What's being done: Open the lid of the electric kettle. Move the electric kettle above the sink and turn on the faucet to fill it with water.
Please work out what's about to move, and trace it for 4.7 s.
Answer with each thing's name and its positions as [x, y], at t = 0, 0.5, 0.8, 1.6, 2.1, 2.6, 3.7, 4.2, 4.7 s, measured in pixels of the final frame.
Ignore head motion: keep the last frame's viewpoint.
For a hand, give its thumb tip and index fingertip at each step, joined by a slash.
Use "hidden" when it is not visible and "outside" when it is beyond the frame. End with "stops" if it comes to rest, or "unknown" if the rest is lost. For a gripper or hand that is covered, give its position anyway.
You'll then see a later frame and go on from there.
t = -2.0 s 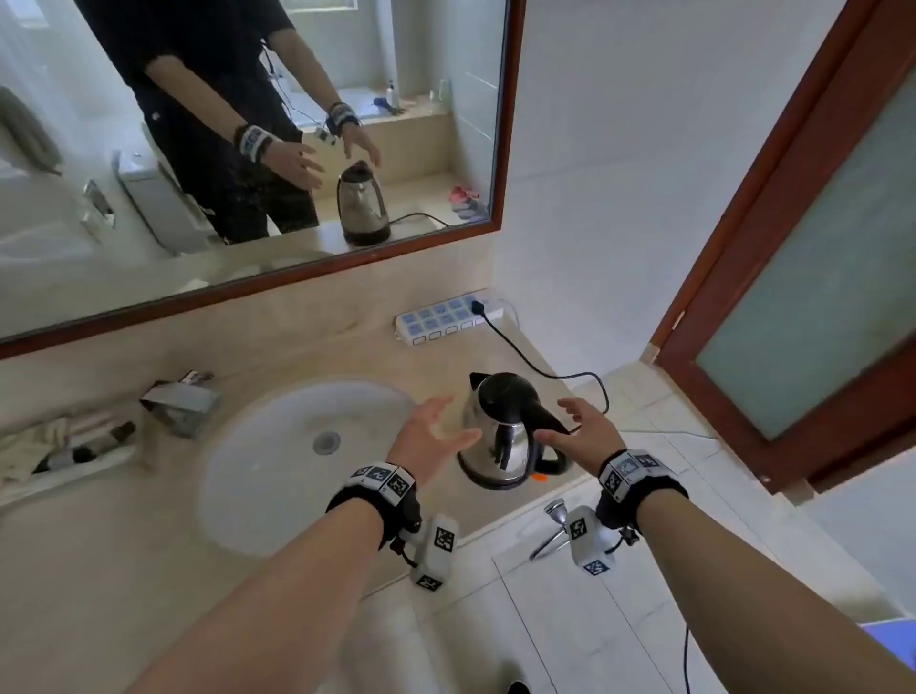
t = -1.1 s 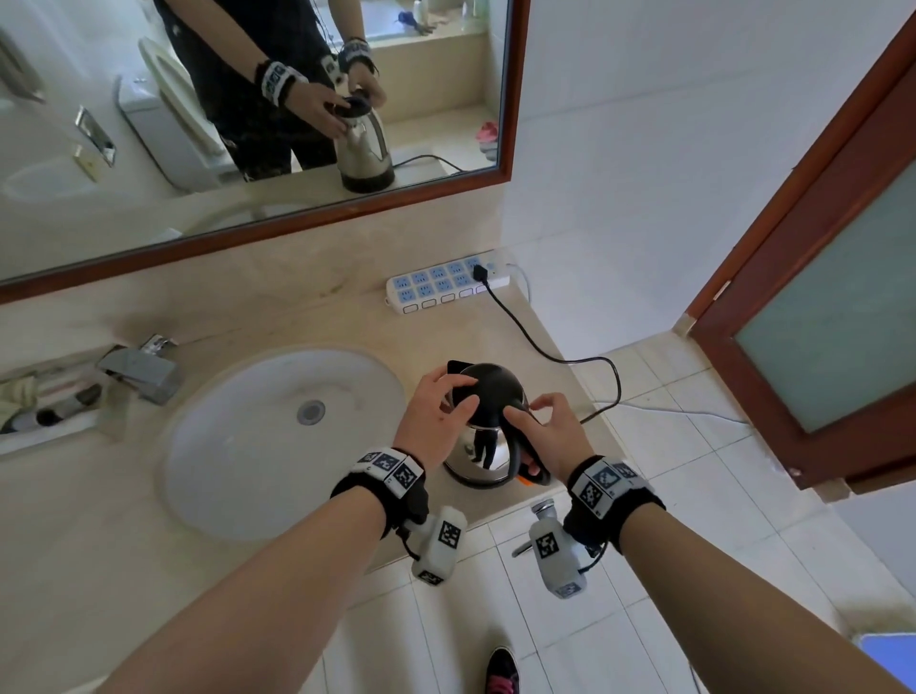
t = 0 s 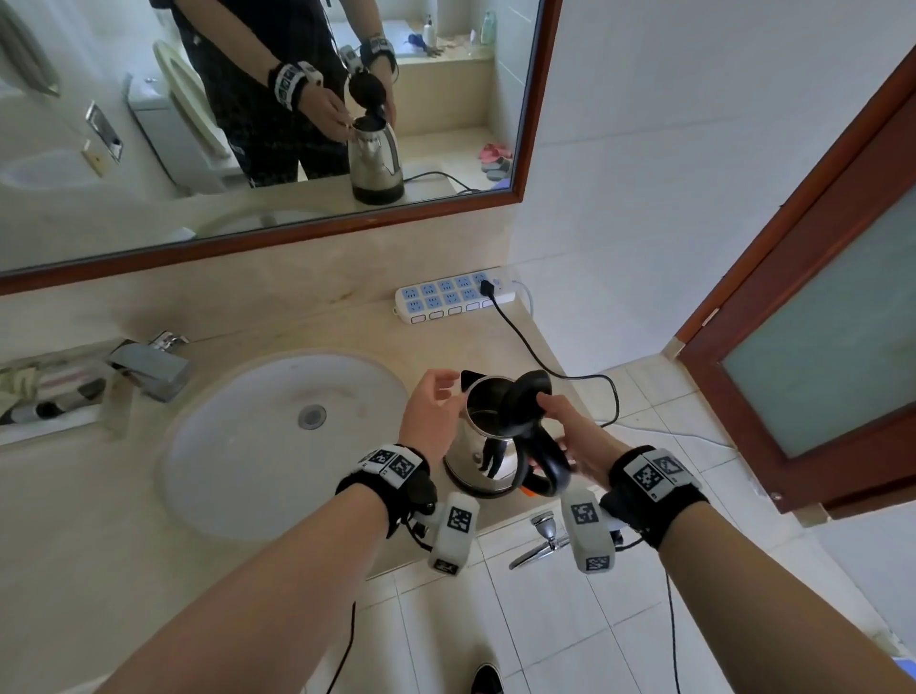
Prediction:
steel electric kettle with black lid and handle: [494, 436] [493, 438] [475, 415] [271, 432] [255, 436] [250, 424] [242, 419] [236, 424] [231, 424]
chrome faucet lever: [167, 341] [167, 341] [167, 341] [167, 341] [167, 341] [177, 336] [185, 338] [188, 331] [189, 330]
left hand: [463, 393]/[462, 376] [449, 425]/[469, 399] [423, 407]/[435, 372] [156, 435]/[170, 410] [133, 358]/[145, 350] [172, 331]/[183, 326] [186, 339]/[184, 340] [190, 329]/[185, 334] [190, 329]/[186, 332]
right hand: [531, 393]/[527, 423] [536, 398]/[525, 433] [519, 368]/[506, 404] [279, 377]/[289, 420] [243, 394]/[263, 420] [242, 384]/[251, 388] [216, 362]/[237, 395] [205, 367]/[238, 406] [207, 366]/[222, 398]

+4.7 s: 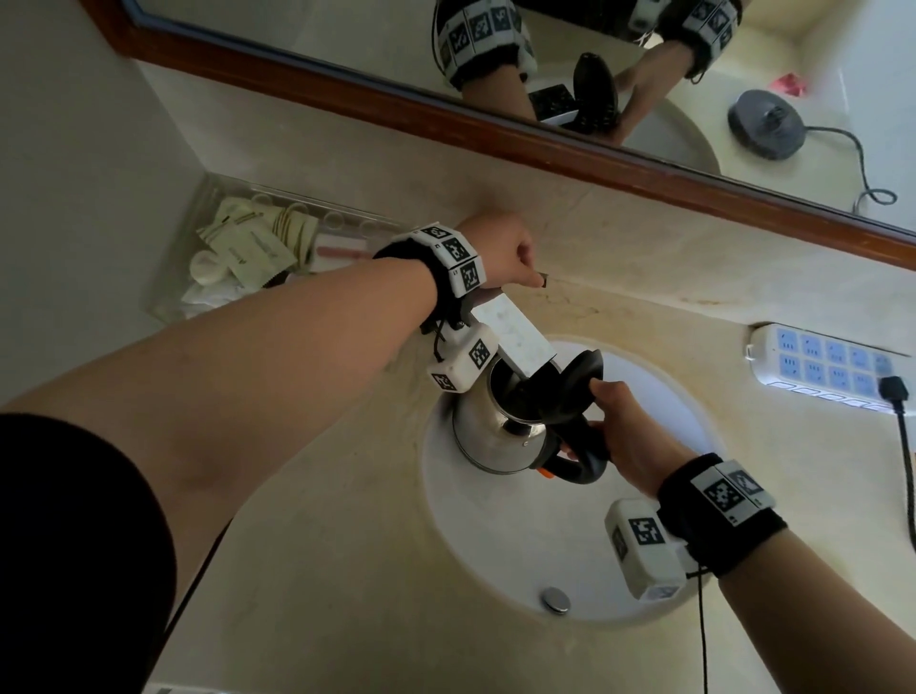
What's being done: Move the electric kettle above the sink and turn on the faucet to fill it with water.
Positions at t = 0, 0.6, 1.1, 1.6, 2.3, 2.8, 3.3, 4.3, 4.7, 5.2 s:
left hand: [540, 278]/[523, 274] [540, 279]/[522, 273] [541, 279]/[529, 275] [541, 279]/[529, 274] [542, 279]/[531, 276] [542, 276]/[537, 276] [542, 275]/[539, 275] [527, 264]/[540, 281] [529, 271]/[539, 293] [521, 280]/[542, 292]

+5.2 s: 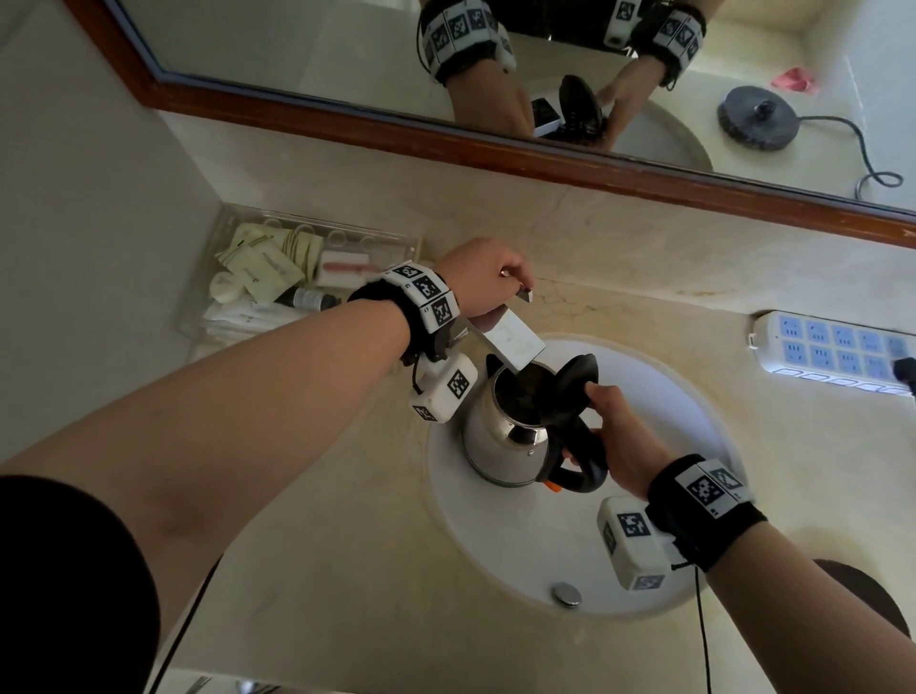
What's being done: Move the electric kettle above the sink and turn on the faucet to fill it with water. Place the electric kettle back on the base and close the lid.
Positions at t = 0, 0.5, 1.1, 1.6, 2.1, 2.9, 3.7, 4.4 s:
steel electric kettle with black lid and handle: [521, 428] [569, 434] [730, 514] outside outside outside outside outside
chrome faucet lever: [520, 291] [499, 282] stops
left hand: [508, 280]/[530, 290] [554, 353]/[568, 322] [743, 585]/[729, 419] outside outside outside outside outside
right hand: [586, 387]/[559, 412] [669, 416]/[628, 435] outside/[852, 523] outside outside outside outside outside

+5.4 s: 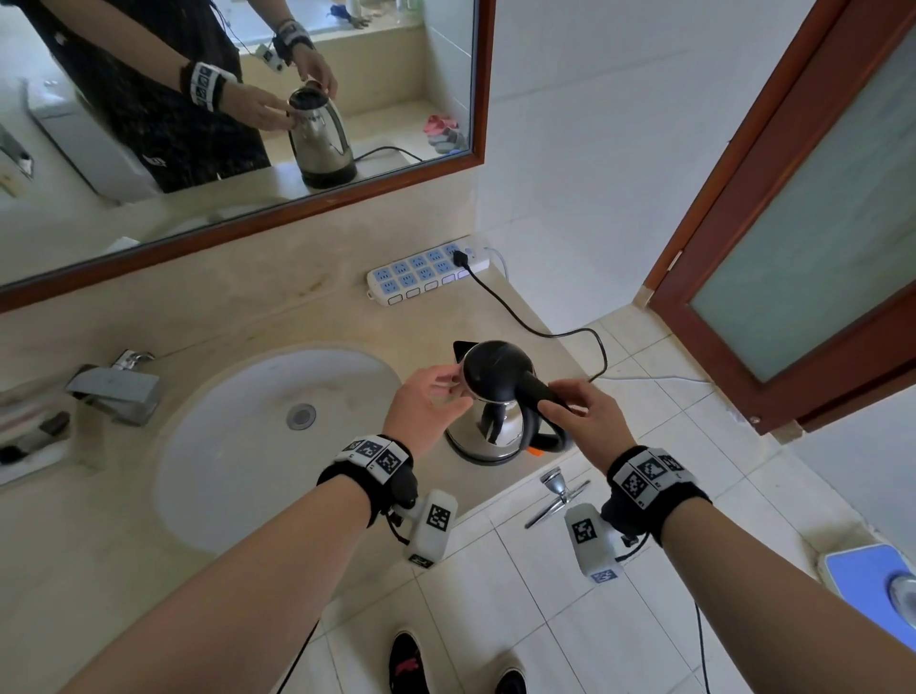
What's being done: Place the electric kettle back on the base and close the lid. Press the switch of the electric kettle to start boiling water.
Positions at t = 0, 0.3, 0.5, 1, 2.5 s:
left hand: [469, 398]/[465, 370] [478, 426]/[463, 382] [487, 433]/[461, 366] stops
right hand: [542, 406]/[544, 391] [550, 453]/[563, 434] [555, 472]/[556, 454] [529, 485]/[537, 447] [538, 478]/[541, 455]

